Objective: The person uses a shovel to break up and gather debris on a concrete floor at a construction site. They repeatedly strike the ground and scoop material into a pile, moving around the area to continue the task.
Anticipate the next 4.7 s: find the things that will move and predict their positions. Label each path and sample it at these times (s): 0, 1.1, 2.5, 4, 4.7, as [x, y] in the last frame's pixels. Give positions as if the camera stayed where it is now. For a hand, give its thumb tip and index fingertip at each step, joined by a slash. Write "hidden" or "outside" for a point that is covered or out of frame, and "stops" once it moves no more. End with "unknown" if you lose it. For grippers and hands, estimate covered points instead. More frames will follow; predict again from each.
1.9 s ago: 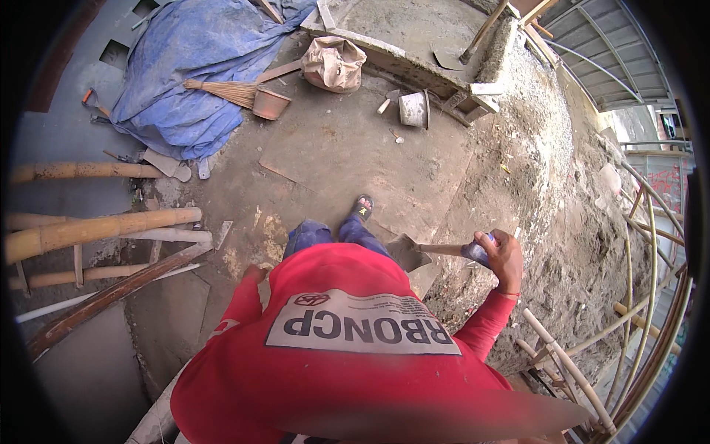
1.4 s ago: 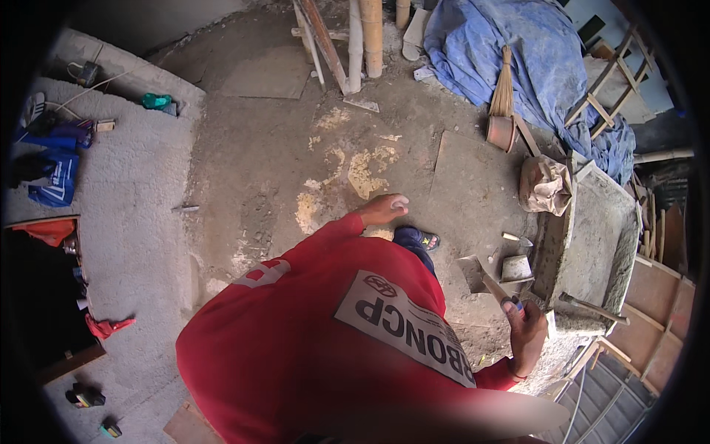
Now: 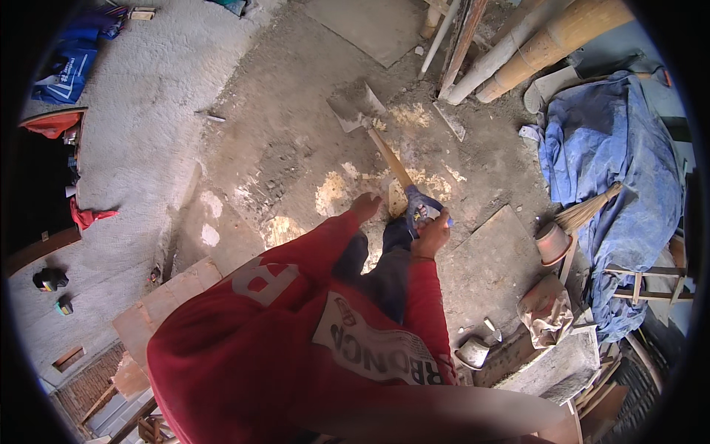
shovel with wooden shaft and blue grip: [390, 159] [324, 50] [338, 81] [300, 60] [308, 74]
left hand: [384, 199]/[379, 201] [342, 60]/[338, 65] [357, 77]/[359, 82] [312, 62]/[312, 65] [328, 73]/[328, 79]
right hand: [448, 208]/[436, 218] [377, 70]/[364, 76] [444, 91]/[450, 109] [367, 58]/[356, 66] [380, 64]/[364, 77]

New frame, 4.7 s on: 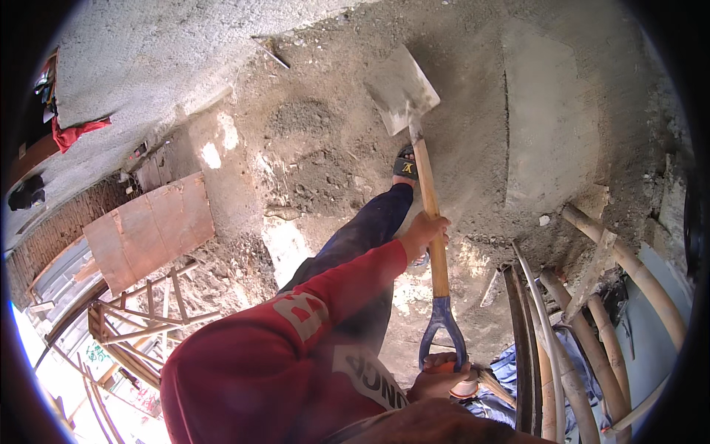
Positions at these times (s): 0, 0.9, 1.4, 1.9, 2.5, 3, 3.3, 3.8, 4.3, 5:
shovel with wooden shaft and blue grip: [429, 200] [435, 134] [413, 141] [452, 152] outside outside outside outside outside outside
left hand: [450, 219]/[443, 220] [449, 147]/[444, 147] [432, 146]/[433, 152] [355, 208]/[354, 204] [287, 215]/[287, 214] [211, 168]/[223, 170] [245, 187]/[255, 191] [248, 185]/[259, 188] [226, 185]/[239, 184] [216, 170]/[227, 171]
right hand: [470, 361]/[449, 355] [498, 284]/[478, 285] [493, 385]/[490, 360] [572, 340]/[586, 349] unknown

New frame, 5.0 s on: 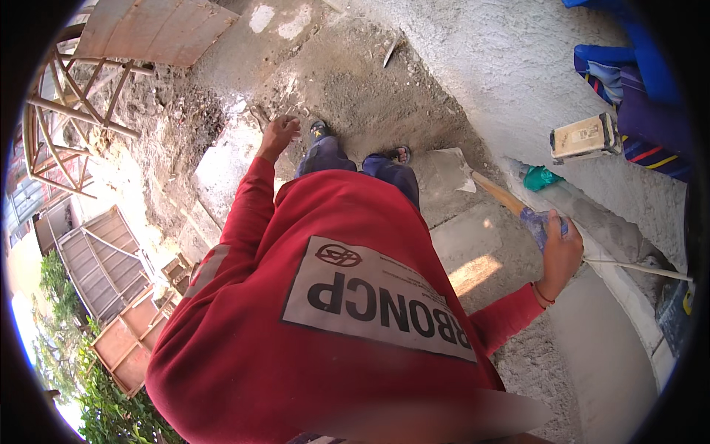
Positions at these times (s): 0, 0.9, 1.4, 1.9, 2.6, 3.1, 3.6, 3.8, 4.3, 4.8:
shovel with wooden shaft and blue grip: [499, 194] [475, 204] [443, 242] [459, 210] [417, 175] [395, 159] [352, 151] [364, 140] [340, 142] [326, 136]
left hand: [296, 120]/[297, 121] [273, 156]/[274, 157] [440, 228]/[436, 225] [462, 191]/[468, 186] [509, 173]/[509, 174] [418, 151]/[417, 143] [371, 148]/[377, 134] [385, 138]/[392, 121] [366, 135]/[375, 112] [349, 132]/[353, 117]
right hand: [553, 210]/[558, 218] [517, 220]/[527, 230] [495, 286]/[492, 303] [402, 266]/[420, 282] [491, 248]/[484, 252] [363, 219]/[360, 211] [266, 221]/[274, 213] [275, 205]/[273, 204] [267, 203]/[261, 203] [251, 193]/[246, 193]

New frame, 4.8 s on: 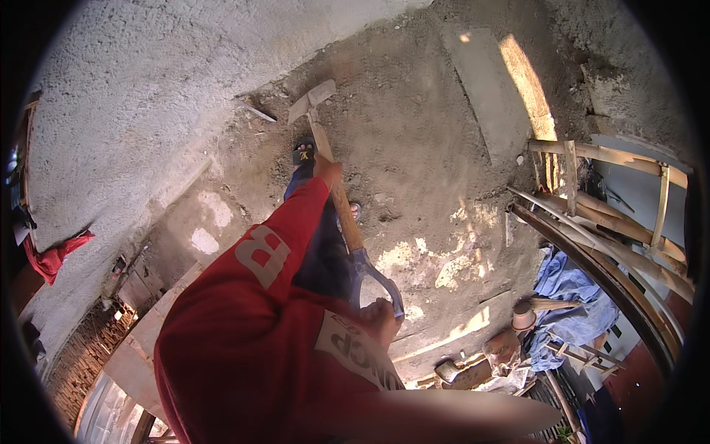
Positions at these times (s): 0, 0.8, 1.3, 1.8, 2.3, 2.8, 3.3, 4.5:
shovel with wooden shaft and blue grip: [337, 191] [293, 204] [273, 168] [267, 233] [283, 211] [269, 250] [276, 285] [271, 296]
left hand: [340, 165]/[324, 158] [312, 188]/[299, 165] [300, 143]/[292, 121] [287, 215]/[277, 191] [305, 186]/[299, 156] [284, 233]/[276, 204] [288, 280]/[275, 252] [282, 291]/[278, 267]
right hand: [381, 298]/[380, 304] [275, 328]/[268, 329] [240, 267]/[236, 273] [246, 336]/[240, 340] [254, 285]/[253, 288] [253, 328]/[254, 330] [272, 371]/[271, 373] [256, 375]/[266, 372]

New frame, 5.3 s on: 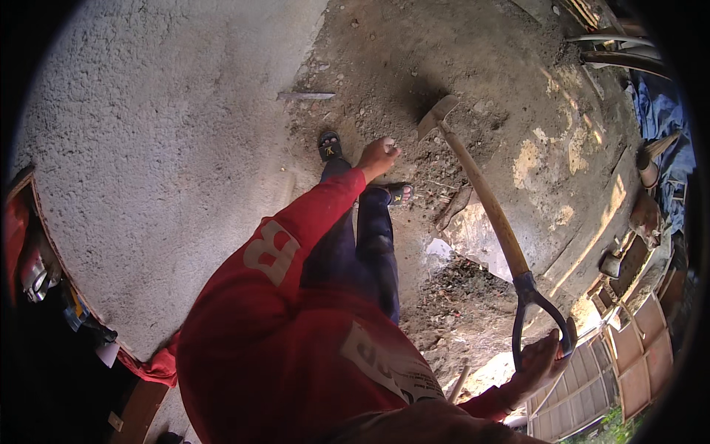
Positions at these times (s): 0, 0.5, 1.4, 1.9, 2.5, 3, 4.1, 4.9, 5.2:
shovel with wooden shaft and blue grip: [488, 200] [493, 196] [487, 203] [472, 201] [399, 143] [444, 188] [394, 183] [407, 175] [459, 210]
short flat grey strip: [313, 95] [315, 99] [329, 28] [346, 9] stops
left hand: [401, 151]/[392, 141] [296, 100]/[296, 98] [316, 15]/[318, 13] [431, 147]/[444, 184] [364, 104]/[360, 109] [422, 155]/[415, 158] [352, 146]/[350, 148] [387, 144]/[374, 149] [453, 183]/[437, 185]
right hand: [549, 337]/[559, 325] [562, 313]/[578, 321] [553, 327]/[560, 335] [551, 338]/[552, 346] [516, 209]/[522, 206] [541, 286]/[546, 283] [500, 230]/[504, 229] [503, 252]/[506, 252] [541, 315]/[543, 314]

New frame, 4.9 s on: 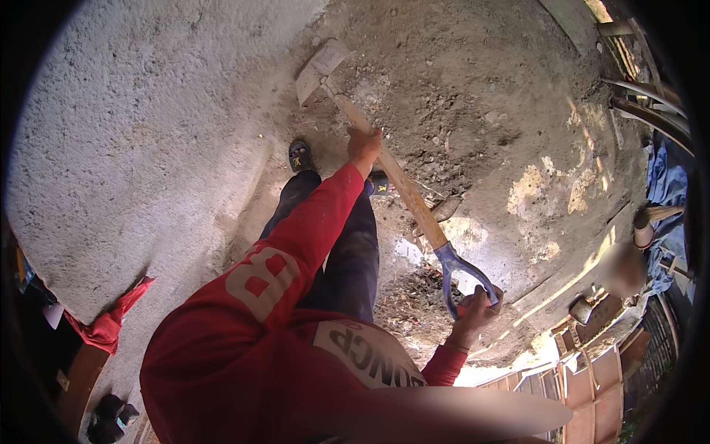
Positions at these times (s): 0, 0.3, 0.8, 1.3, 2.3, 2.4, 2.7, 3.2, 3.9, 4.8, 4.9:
shovel with wooden shaft and blue grip: [394, 172] [443, 226] [407, 224] [483, 282] [547, 323] [546, 324] [555, 318] [551, 329] [525, 370] [553, 323] [552, 325]
left hand: [380, 132]/[363, 133] [444, 194]/[425, 191] [407, 188]/[394, 186] [474, 269]/[469, 266] [291, 103]/[299, 98] [283, 99]/[292, 93] [238, 179]/[240, 177] [253, 175]/[258, 168] [269, 129]/[274, 123] [199, 192]/[201, 187] [205, 181]/[208, 173]
right hand: [481, 286]/[485, 287] [504, 362]/[506, 361] [455, 354]/[457, 355] [508, 435]/[510, 434] [585, 399]/[601, 388] [587, 399]/[602, 388] [606, 379]/[619, 367] [613, 373]/[624, 358] [548, 411]/[563, 403] [599, 381]/[612, 372] [594, 386]/[608, 377]

